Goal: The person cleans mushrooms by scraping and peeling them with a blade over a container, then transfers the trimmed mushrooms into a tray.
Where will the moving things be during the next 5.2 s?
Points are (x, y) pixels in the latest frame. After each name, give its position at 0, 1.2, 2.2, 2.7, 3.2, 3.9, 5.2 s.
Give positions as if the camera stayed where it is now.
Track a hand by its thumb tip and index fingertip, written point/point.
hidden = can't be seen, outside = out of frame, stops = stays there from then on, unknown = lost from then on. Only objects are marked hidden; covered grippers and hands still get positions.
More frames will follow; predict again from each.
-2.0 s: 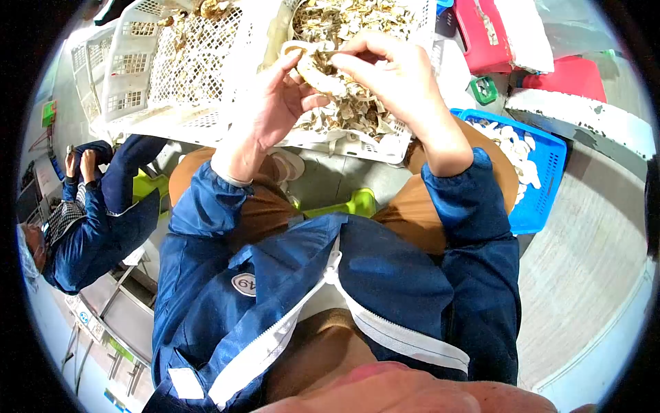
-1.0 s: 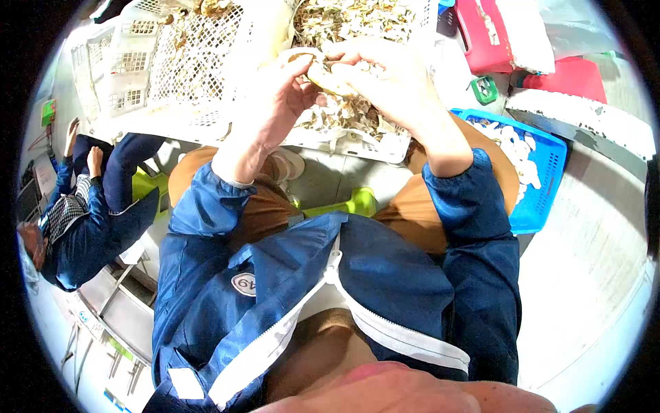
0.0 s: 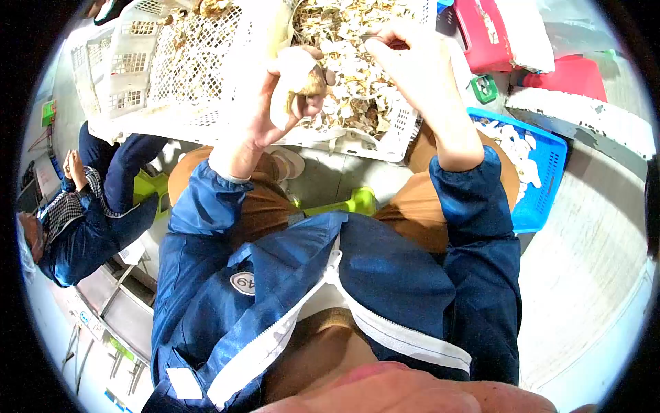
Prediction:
pale mushroom with curved stem: (294, 81) (299, 79) (306, 60) (294, 69) (294, 55) (317, 66) (316, 74)
small metal blade: hidden (327, 70) (334, 82) (330, 63) (330, 64) (329, 66) (381, 36)
left hand: (278, 57)/(316, 55) (282, 64)/(310, 52) (281, 55)/(317, 48) (271, 59)/(313, 54) (276, 60)/(291, 47) (297, 60)/(319, 59) (297, 74)/(323, 55)
right hand: (364, 48)/(375, 47) (339, 78)/(337, 71) (345, 71)/(349, 62) (345, 68)/(343, 61) (358, 55)/(365, 56) (338, 71)/(346, 69) (386, 40)/(390, 38)

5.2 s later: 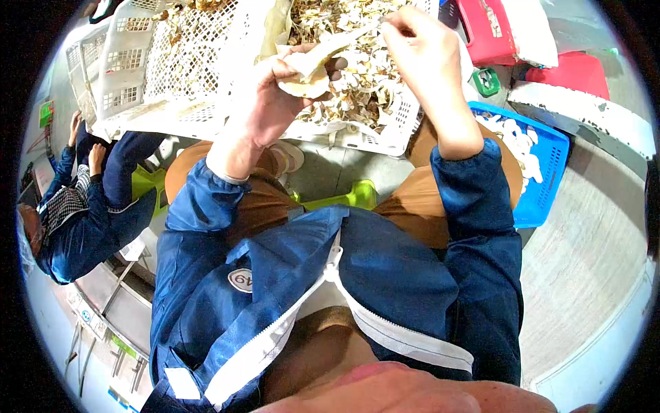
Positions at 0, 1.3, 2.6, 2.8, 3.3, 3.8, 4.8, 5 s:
pale mushroom with curved stem: (311, 65) (310, 59) (323, 65) (319, 64) (309, 60) (320, 60) (317, 78) (309, 74)
small metal blade: (379, 25) hidden hidden (331, 54) (329, 55) (327, 56) (333, 83) (323, 71)
left hand: (292, 65)/(319, 46) (292, 56)/(314, 43) (308, 66)/(322, 46) (305, 65)/(320, 45) (297, 61)/(313, 46) (318, 70)/(314, 49) (304, 81)/(324, 61) (297, 75)/(317, 55)
right hand: (385, 29)/(389, 27) (372, 33)/(374, 30) (348, 67)/(353, 61) (341, 61)/(340, 52) (387, 20)/(391, 16) (337, 61)/(338, 50) (347, 85)/(350, 76) (337, 76)/(343, 67)

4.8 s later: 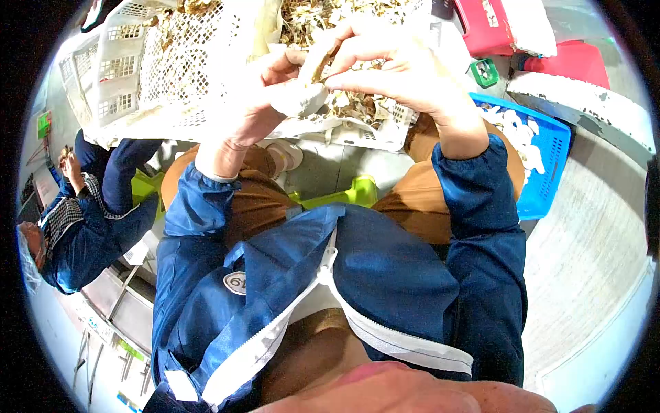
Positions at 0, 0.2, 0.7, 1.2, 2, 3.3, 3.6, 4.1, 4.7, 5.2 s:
pale mushroom with curved stem: (308, 76) (300, 72) (294, 68) (304, 72) (289, 69) (312, 70) (288, 73) (299, 68) stops
small metal blade: (324, 81) (313, 69) (328, 25) (320, 69) (324, 51) (325, 53) (320, 59) (312, 71) (318, 59) (321, 50)
left hand: (295, 80)/(315, 58) (288, 74)/(307, 52) (266, 69)/(299, 50) (296, 76)/(305, 56) (251, 69)/(276, 46) (301, 69)/(306, 45) (272, 60)/(293, 53) (286, 55)/(307, 42) (292, 59)/(309, 47) (284, 58)/(309, 48)
right hand: (339, 83)/(341, 73) (328, 74)/(334, 64) (350, 37)/(354, 29) (334, 74)/(338, 62) (345, 52)/(349, 42) (335, 62)/(341, 58) (371, 24)/(378, 22) (325, 74)/(329, 68) (329, 65)/(333, 56) (329, 63)/(337, 61)

